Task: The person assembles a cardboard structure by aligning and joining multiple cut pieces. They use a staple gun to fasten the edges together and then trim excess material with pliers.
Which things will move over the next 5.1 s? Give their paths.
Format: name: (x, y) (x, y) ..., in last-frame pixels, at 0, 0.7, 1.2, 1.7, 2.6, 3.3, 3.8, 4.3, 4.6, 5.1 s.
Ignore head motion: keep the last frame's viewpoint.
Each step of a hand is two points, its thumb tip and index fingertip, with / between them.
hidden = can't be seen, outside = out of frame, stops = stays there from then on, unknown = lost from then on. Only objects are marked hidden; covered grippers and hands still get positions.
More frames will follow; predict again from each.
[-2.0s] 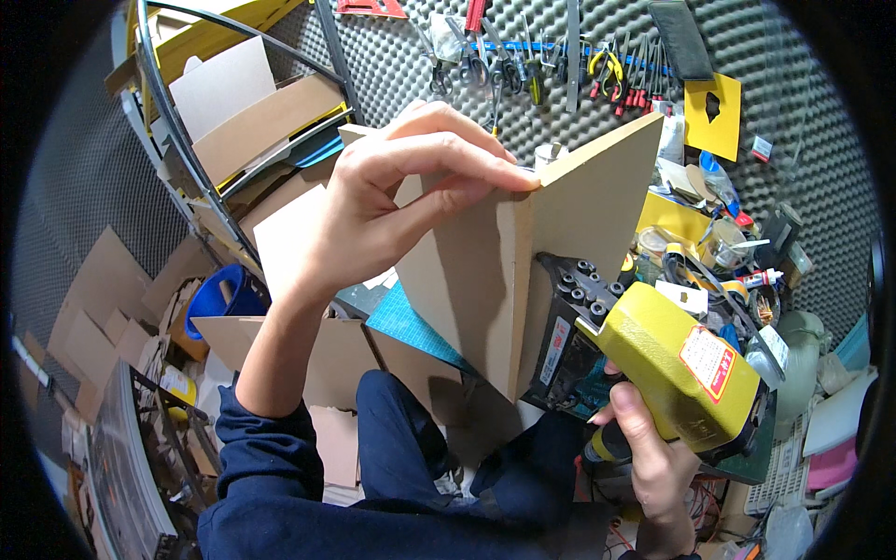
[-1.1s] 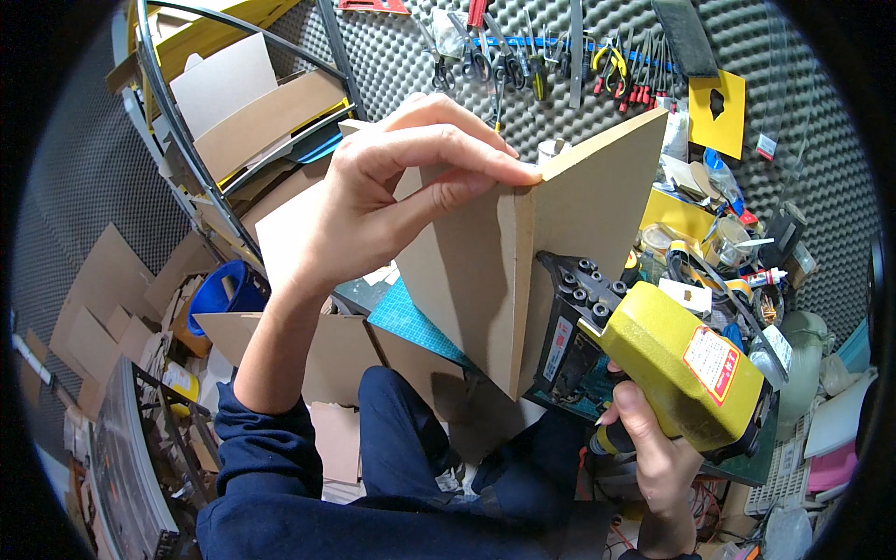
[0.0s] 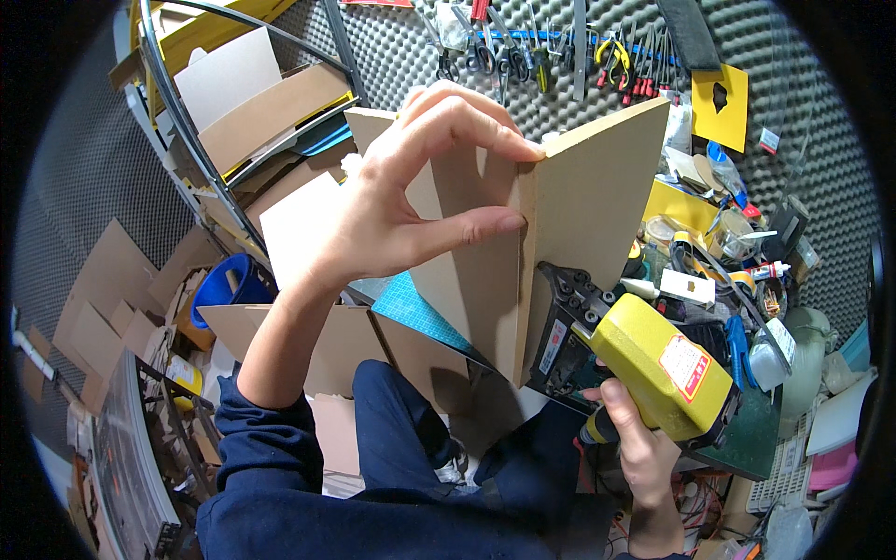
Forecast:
yellow pneumatic staple gun: (638, 363) (637, 365) (637, 362) (628, 368) (632, 374) (641, 374) (629, 386) (620, 388) stops
left hand: (502, 236)/(521, 156) (502, 228)/(519, 157) (501, 186)/(518, 162) (503, 308)/(523, 139) (510, 297)/(499, 107) (527, 281)/(511, 127) (521, 271)/(509, 123) (499, 266)/(487, 118) (514, 272)/(496, 129) (507, 269)/(488, 123)
right hand: (603, 392)/(616, 343) (591, 404)/(598, 361) (594, 402)/(597, 359) (587, 415)/(583, 372) (603, 403)/(610, 370) (610, 403)/(622, 361) (594, 409)/(603, 377) (578, 416)/(600, 384) stops

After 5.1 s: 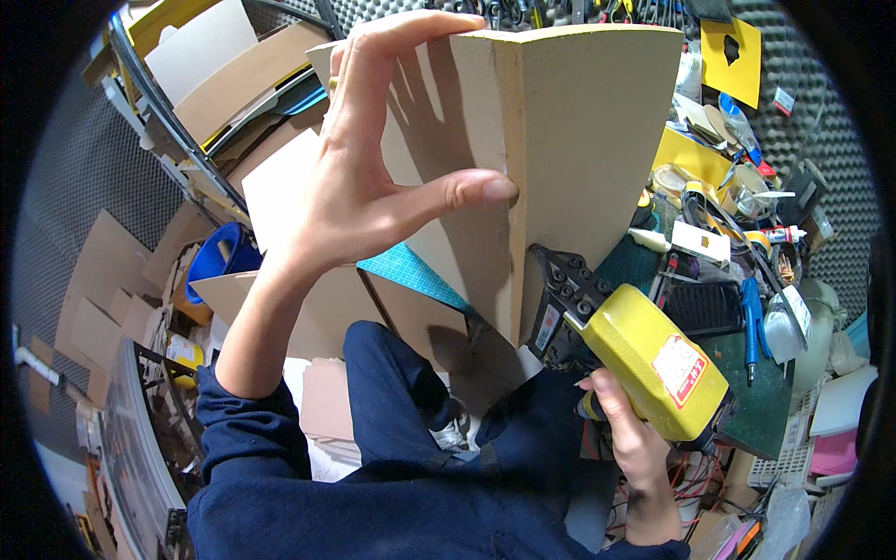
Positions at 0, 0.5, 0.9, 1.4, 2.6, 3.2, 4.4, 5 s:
yellow pneumatic staple gun: (630, 353) (624, 358) (621, 363) (619, 365) (621, 367) (619, 369) (616, 370) (609, 373)
right hand: (582, 382)/(604, 349) (581, 386)/(598, 358) (581, 387)/(598, 361) (576, 389)/(596, 365) (577, 393)/(595, 369) (574, 397)/(594, 373) (570, 395)/(590, 372) (568, 399)/(586, 378)

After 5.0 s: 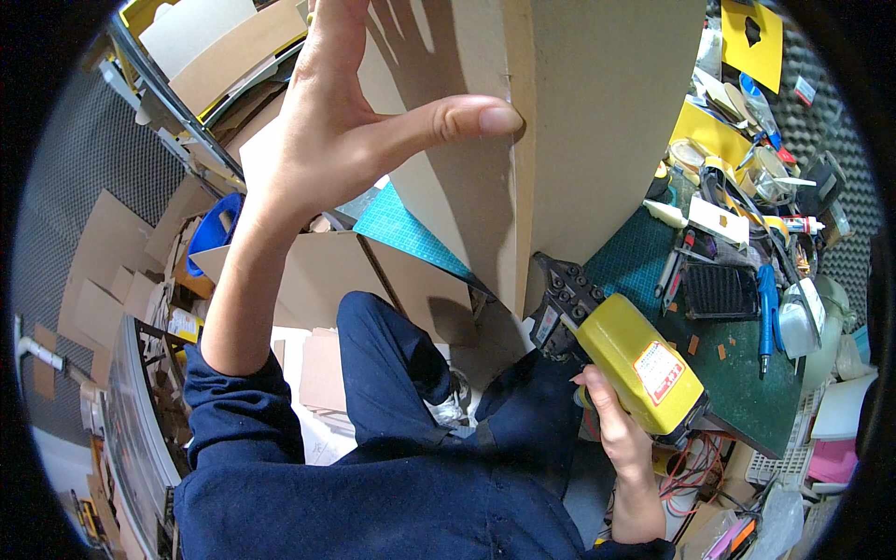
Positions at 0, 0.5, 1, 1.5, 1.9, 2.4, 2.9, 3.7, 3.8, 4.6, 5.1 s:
yellow pneumatic staple gun: (620, 353) (620, 354) (619, 354) (618, 355) (617, 355) (616, 354) (610, 356) (603, 361) (604, 361) (599, 363) (594, 364)
L-shaped brown board assembly: (528, 129) (526, 130) (525, 130) (525, 130) (523, 131) (520, 131) (519, 132) (518, 140) (519, 140) (512, 141) (510, 142)

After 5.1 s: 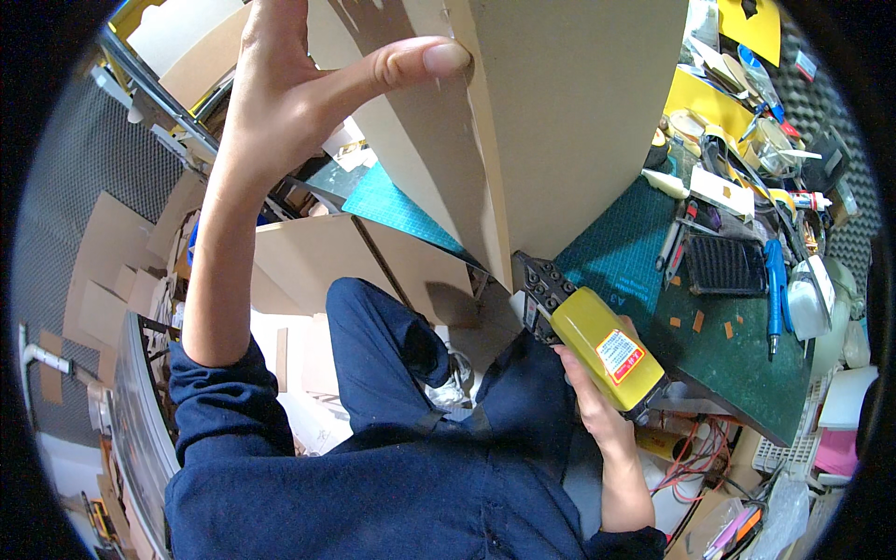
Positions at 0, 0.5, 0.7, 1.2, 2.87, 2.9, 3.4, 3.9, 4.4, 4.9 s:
yellow pneumatic staple gun: (592, 340) (589, 343) (589, 344) (629, 359) (716, 397) (703, 388) (591, 349) stops
L-shaped brown board assembly: (486, 102) (486, 110) (487, 113) (485, 103) (475, 60) (475, 60) (460, 106) (449, 120) stops
left hand: (438, 81)/outside (440, 84)/outside (439, 84)/outside (414, 91)/outside (488, 364)/(470, 135) (410, 263)/(304, 1) (309, 28)/outside (278, 23)/outside (269, 17)/outside (295, 8)/outside
right hand: (560, 353)/(575, 329) (560, 353)/(574, 331) (561, 353)/(574, 331) (601, 377)/(612, 345) (702, 415)/(700, 368) (686, 404)/(689, 360) (557, 363)/(579, 334) (549, 366)/(566, 338) stops

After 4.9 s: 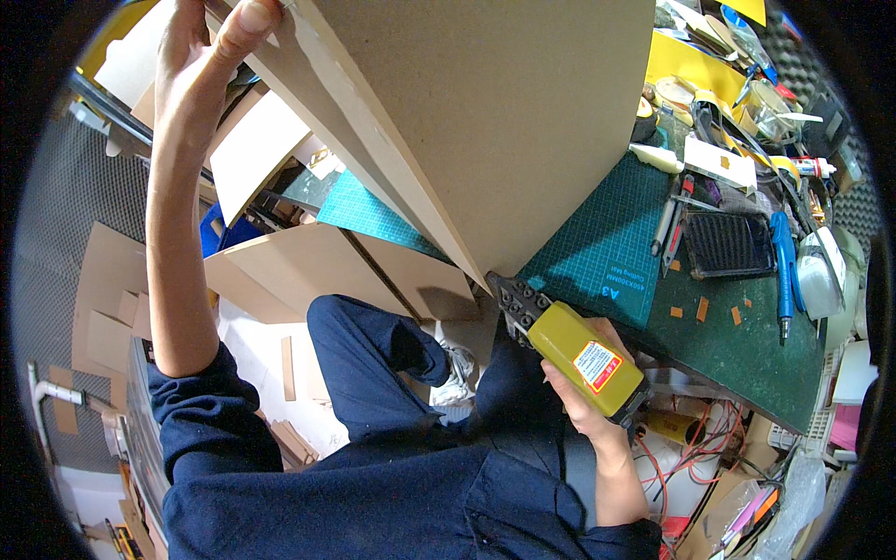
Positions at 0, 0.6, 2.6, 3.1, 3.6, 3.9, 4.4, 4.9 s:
yellow pneumatic staple gun: (575, 351) (691, 442) (810, 375) stops
L-shaped brown board assembly: (409, 119) (408, 73) (466, 60) (448, 61) (403, 34) (377, 1) (358, 28) (358, 28)
left hand: (210, 35)/outside (275, 68)/outside (234, 104)/(182, 13) (285, 131)/(216, 24) (398, 95)/outside (419, 62)/outside (518, 385)/(431, 190) (708, 432)/(738, 272)
right hand: (544, 369)/(557, 337) (648, 446)/(672, 421) (696, 381)/(702, 379) (698, 379)/(705, 376) (651, 454)/(647, 437) unknown

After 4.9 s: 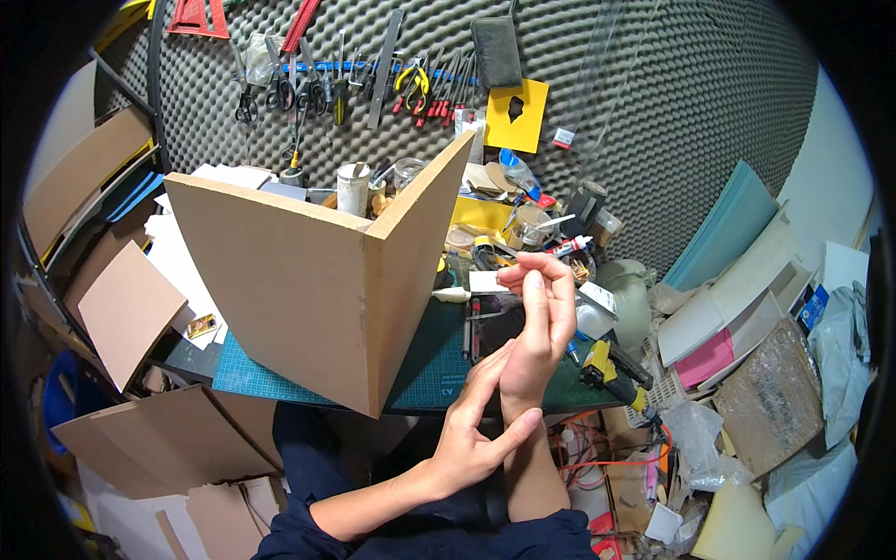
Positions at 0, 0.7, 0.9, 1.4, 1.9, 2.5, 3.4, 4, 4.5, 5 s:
L-shaped brown board assembly: (357, 297) (357, 297) (357, 297) (357, 297) (357, 297) (357, 297) (357, 297) (408, 248) (402, 232) (363, 270)
left hand: (535, 418)/(514, 351) (537, 418)/(507, 352) (533, 415)/(506, 356) (526, 415)/(507, 364) (523, 425)/(502, 361) (499, 411)/(489, 392) (257, 322)/(249, 315) (378, 328)/(373, 262) (320, 361)/(336, 285) (249, 322)/(254, 269)
right hand: (536, 273)/(523, 260) (522, 289)/(514, 281) (520, 295)/(511, 285) (534, 298)/(511, 294) (528, 297)/(522, 290) (529, 302)/(537, 291) (520, 215)/(522, 212) (439, 89)/(445, 86) (410, 84)/(424, 85) (581, 190)/(577, 195)

